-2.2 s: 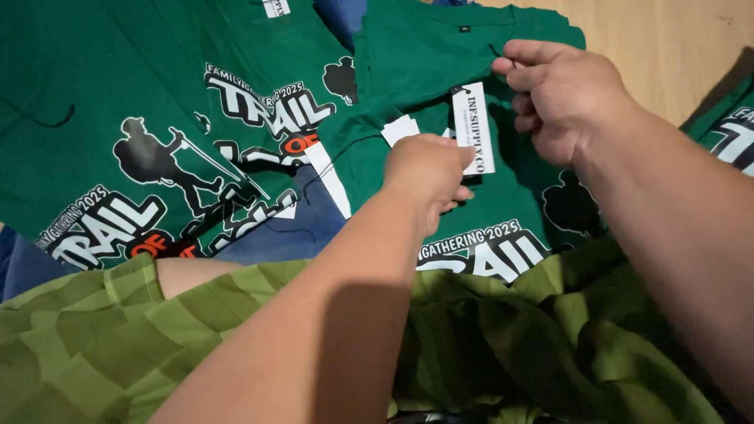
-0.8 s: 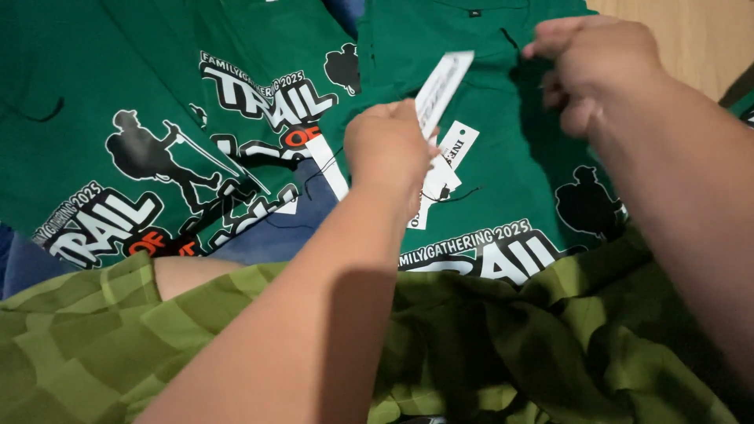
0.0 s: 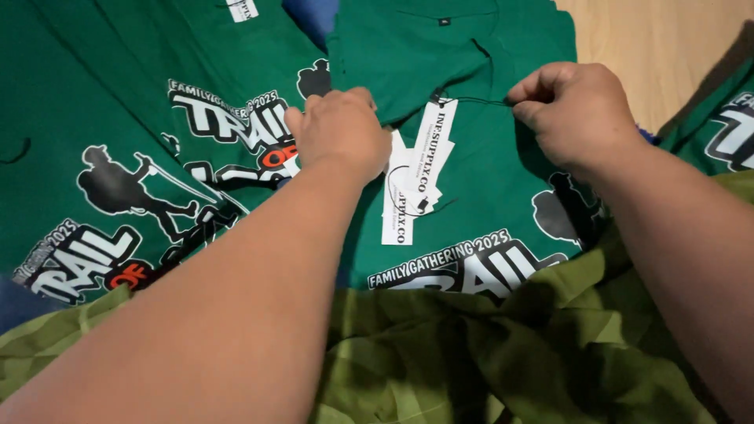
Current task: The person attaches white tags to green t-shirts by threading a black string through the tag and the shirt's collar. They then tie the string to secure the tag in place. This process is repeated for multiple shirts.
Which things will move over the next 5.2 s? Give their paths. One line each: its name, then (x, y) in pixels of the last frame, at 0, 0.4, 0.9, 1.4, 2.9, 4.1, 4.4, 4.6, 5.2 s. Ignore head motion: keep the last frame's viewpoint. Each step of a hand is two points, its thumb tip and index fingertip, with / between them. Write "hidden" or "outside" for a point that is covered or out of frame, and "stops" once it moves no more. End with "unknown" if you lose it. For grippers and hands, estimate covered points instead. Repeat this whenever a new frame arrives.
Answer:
green printed t-shirt: (471, 206) (471, 189) (480, 194) (481, 192) (484, 177) (478, 167) stops
white tag with black string: (432, 139) (417, 157) stops
left hand: (377, 130)/(366, 120) (351, 128)/(299, 90) (363, 198)/(344, 201) (365, 212)/(347, 229) (376, 216)/(363, 217) (394, 238)/(385, 241) (381, 239)/(381, 241) (381, 241)/(376, 243) (373, 224)/(381, 233)
right hand: (525, 113)/(516, 108) (557, 68)/(590, 6) outside (653, 45)/(706, 2) (429, 284)/(411, 250) (420, 250)/(412, 241) (418, 275)/(410, 235) (434, 224)/(422, 220) (419, 253)/(417, 248)

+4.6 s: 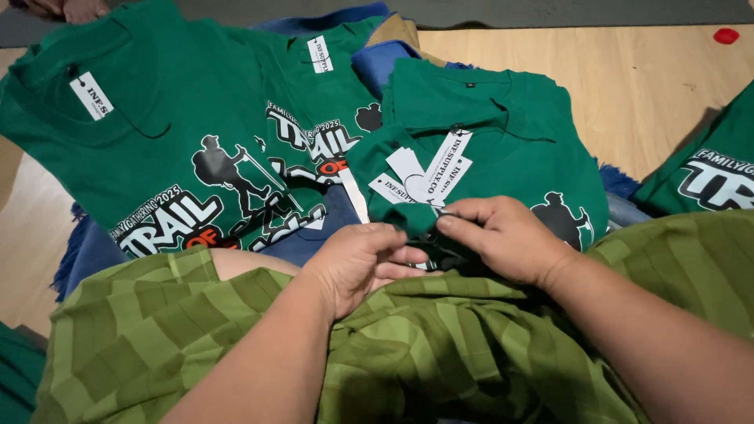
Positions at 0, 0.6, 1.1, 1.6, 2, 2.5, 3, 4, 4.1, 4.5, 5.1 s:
green printed t-shirt: (483, 188) (481, 190) (481, 188) (456, 226) (468, 253) (455, 235) (470, 209) (455, 228) (456, 227) (454, 238) (438, 224)
bunch of white tags: (418, 180) (418, 180) (418, 180) (418, 180) (398, 177) (451, 152) (282, 234) stops
white paper tag: (391, 191) (391, 191) (391, 191) (391, 191) (391, 191) (391, 191) (391, 191) (391, 191) (391, 191) (399, 230) hidden
left hand: (402, 237)/(397, 239) (396, 224)/(401, 236) (378, 191)/(394, 217) (377, 226)/(368, 207) (381, 233)/(380, 201) (369, 236)/(365, 216) (373, 220)/(366, 212) (364, 208)/(366, 210) (363, 208)/(363, 207) (367, 212)/(362, 209) (316, 186)/(330, 214)
right hand: (447, 227)/(437, 226) (434, 247)/(432, 244) (435, 248)/(436, 255) (491, 178)/(489, 160) (388, 217)/(412, 166) (453, 149)/(460, 145) (334, 194)/(345, 173) (507, 160)/(519, 139) (509, 165)/(520, 139) (431, 206)/(426, 182) (468, 173)/(465, 161)

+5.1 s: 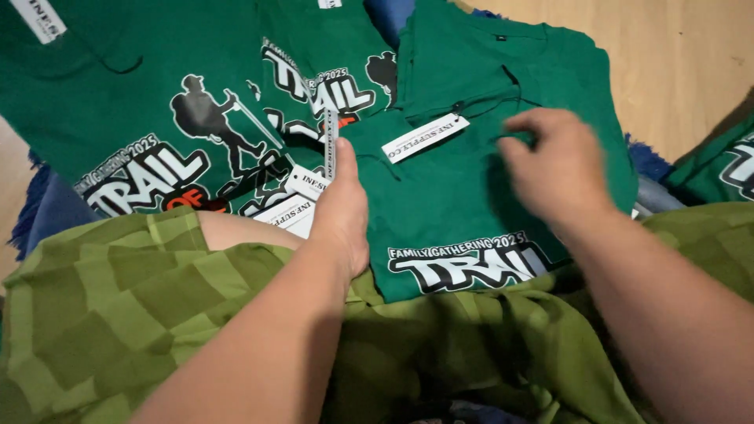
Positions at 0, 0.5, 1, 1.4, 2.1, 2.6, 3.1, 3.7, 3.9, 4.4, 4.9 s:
green printed t-shirt: (465, 200) (464, 198) (460, 197) (476, 208) (423, 210) outside outside outside stops
left hand: (338, 148)/(347, 180) (332, 162)/(339, 169) (273, 133)/(300, 135) (401, 176)/(399, 173) (329, 189)/(329, 151) outside outside outside (10, 255)/(9, 212) (295, 196)/(303, 198) (290, 188)/(294, 192)
right hand: (507, 147)/(505, 133) (546, 151)/(565, 137) (546, 151)/(565, 137) (567, 155)/(612, 152) (500, 138)/(514, 108) outside outside outside outside (381, 233)/(368, 210) (328, 172)/(322, 162)

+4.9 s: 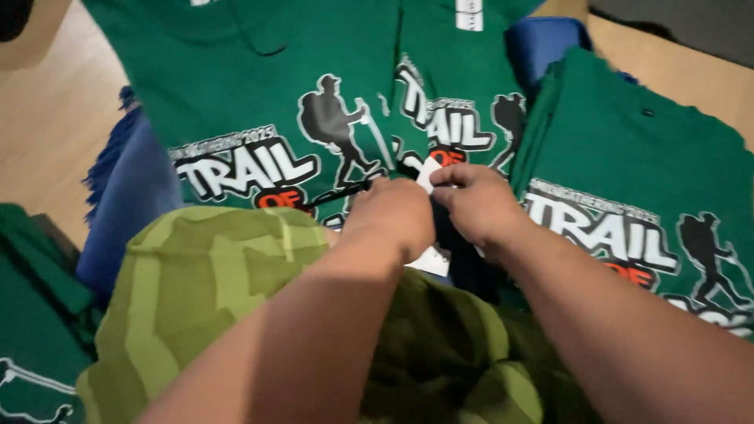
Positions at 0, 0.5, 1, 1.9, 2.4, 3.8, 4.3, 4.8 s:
white tag with black string: (426, 177) (428, 191) (523, 260) (539, 254) (533, 243) (506, 249) (532, 277) (563, 267)
left hand: (412, 214)/(402, 213) (427, 219)/(434, 214) (529, 265)/(520, 243) (541, 274)/(533, 245) (552, 274)/(540, 251) (515, 236)/(518, 228) (537, 240)/(537, 258) (509, 216)/(510, 211)
right hand: (434, 199)/(428, 186) (466, 181)/(473, 167) (533, 259)/(530, 236) (565, 276)/(560, 280) (566, 276)/(552, 265) (596, 267)/(578, 266) (564, 275)/(551, 265) (619, 242)/(606, 234)

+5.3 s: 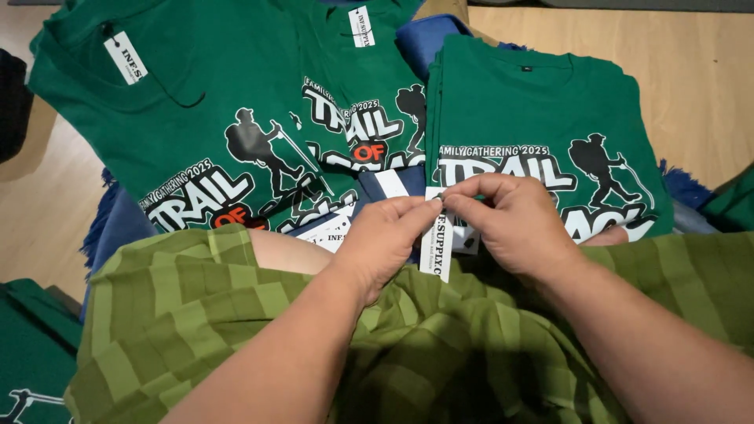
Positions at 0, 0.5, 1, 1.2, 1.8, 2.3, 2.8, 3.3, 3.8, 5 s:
green printed t-shirt: (536, 153) (536, 153) (536, 153) (536, 153) (536, 153) (536, 153) (536, 153) (536, 153) (548, 152) (542, 213)
white tag with black string: (437, 238) (431, 225) (404, 241) (422, 225) (501, 178) (507, 169) (494, 198) (589, 206) (598, 196) (573, 249)
left hand: (438, 205)/(437, 207) (400, 197)/(410, 198) (409, 199)/(416, 204) (417, 199)/(420, 202) (434, 198)/(435, 210) (462, 200)/(464, 211) (481, 264)/(464, 214) (458, 247)/(476, 214) (494, 185)/(517, 175) (531, 269)/(500, 270)
right hand: (457, 205)/(446, 199) (452, 192)/(443, 184) (408, 214)/(385, 195) (449, 190)/(439, 186) (562, 166)/(548, 146) (471, 215)/(459, 197) (572, 174)/(568, 173) (664, 156)/(667, 153) (634, 155)/(635, 154) (585, 169)/(589, 177)

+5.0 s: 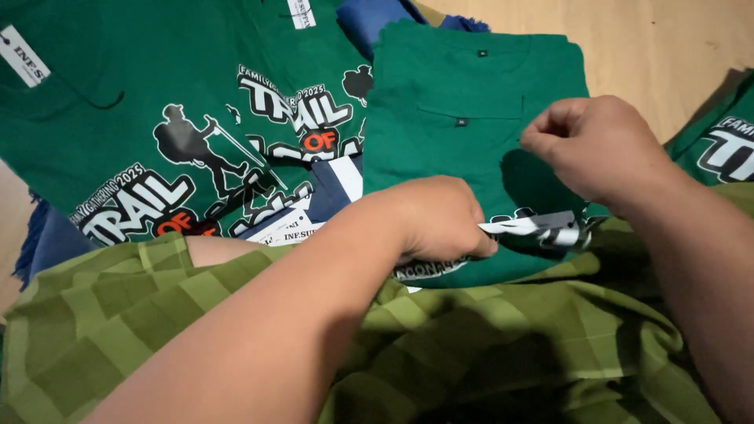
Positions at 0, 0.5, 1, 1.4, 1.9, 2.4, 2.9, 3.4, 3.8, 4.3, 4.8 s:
green printed t-shirt: (483, 194) (465, 210) (460, 202) stops
white tag with black string: (528, 224) (516, 240) (507, 240) stops
left hand: (483, 250)/(454, 253) (442, 131)/(446, 117) (440, 118)/(443, 112) (440, 118)/(443, 114) (439, 117)/(443, 112) (438, 115)/(442, 112) (438, 124)/(437, 116) (438, 119)/(436, 126) (433, 106)/(437, 121) (434, 107)/(446, 115) (442, 102)/(450, 112)
right hand: (535, 142)/(539, 150) (481, 123)/(476, 119) (473, 116)/(472, 115) (473, 116)/(471, 116) (473, 115)/(470, 115) (456, 118)/(455, 109) (456, 110)/(457, 109) (464, 111)/(461, 106) stops

